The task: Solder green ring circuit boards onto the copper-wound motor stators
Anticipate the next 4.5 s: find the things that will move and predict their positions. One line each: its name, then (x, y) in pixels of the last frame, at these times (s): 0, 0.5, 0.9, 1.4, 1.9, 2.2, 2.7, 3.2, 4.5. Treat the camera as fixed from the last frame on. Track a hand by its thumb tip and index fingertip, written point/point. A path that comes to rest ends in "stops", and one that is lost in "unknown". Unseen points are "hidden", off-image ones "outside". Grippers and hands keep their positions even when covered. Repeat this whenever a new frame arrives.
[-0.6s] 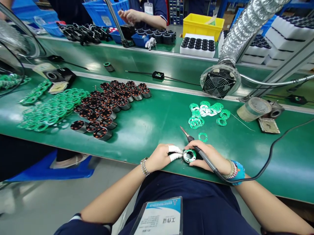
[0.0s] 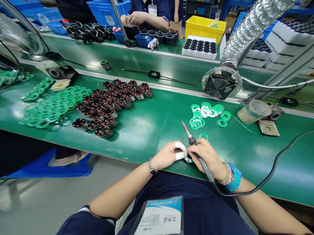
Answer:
soldering iron: (201, 160) (203, 164) (210, 167) (225, 174) (225, 175) (222, 167) (222, 163) (226, 171) (225, 170)
right hand: (191, 154)/(186, 152) (193, 161)/(190, 153) (196, 162)/(193, 155) (210, 168)/(202, 164) (209, 169)/(201, 165) (206, 163)/(201, 155) (208, 160)/(202, 152) (209, 167)/(201, 163) (208, 166)/(201, 161)

